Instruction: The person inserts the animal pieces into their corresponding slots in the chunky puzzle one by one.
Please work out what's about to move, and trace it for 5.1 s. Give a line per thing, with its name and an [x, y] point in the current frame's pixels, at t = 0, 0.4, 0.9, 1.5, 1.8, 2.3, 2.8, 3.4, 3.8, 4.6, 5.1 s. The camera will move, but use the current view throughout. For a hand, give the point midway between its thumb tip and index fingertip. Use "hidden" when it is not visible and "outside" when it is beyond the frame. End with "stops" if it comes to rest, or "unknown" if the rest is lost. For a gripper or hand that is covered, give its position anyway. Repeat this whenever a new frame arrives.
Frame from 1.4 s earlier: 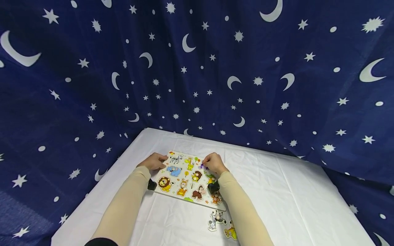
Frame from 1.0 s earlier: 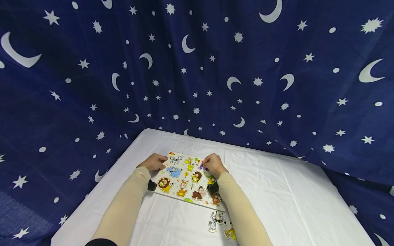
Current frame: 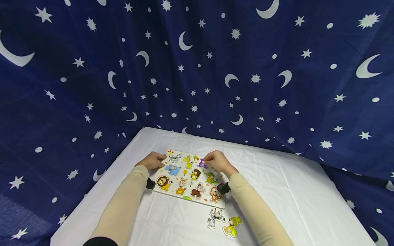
yellow giraffe puzzle piece: [232, 226] [232, 226] [232, 226] [232, 226] [231, 228] [231, 229] [231, 230] [225, 222] [217, 210] [207, 189] [198, 179]
right hand: [208, 163] [209, 177] [224, 207] [237, 227] [236, 229] [236, 231] [236, 232] [230, 224] [222, 211] [210, 189] [202, 178]

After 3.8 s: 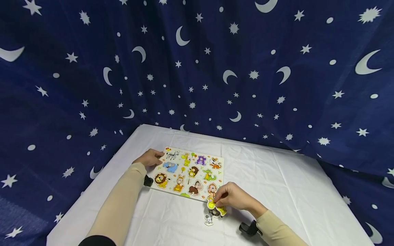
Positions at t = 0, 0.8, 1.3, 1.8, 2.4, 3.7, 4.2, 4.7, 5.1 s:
yellow giraffe puzzle piece: [215, 207] [205, 187] [196, 176] [194, 166] [191, 161] [186, 159] stops
right hand: [219, 208] [208, 187] [199, 176] [198, 166] [196, 160] [191, 161] stops

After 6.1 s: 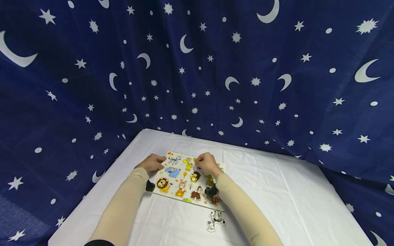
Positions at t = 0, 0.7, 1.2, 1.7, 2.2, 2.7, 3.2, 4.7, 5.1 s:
black and white zebra puzzle piece: [214, 220] [214, 220] [214, 220] [214, 220] [214, 223] [211, 224] [212, 226] [200, 201] [191, 188]
right hand: [199, 165] [202, 185] [213, 206] [220, 220] [221, 226] [218, 229] [215, 231] [202, 205] [194, 189]

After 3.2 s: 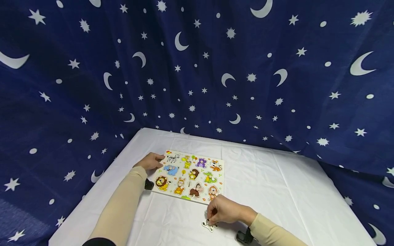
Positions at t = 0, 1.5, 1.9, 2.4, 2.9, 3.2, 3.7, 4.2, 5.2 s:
black and white zebra puzzle piece: [209, 223] [197, 198] [189, 185] [187, 170] [183, 165] [180, 162] [178, 160] [173, 160] [170, 160]
right hand: [213, 228] [200, 202] [191, 187] [188, 171] [185, 165] [184, 163] [181, 161] [178, 159] [175, 159]

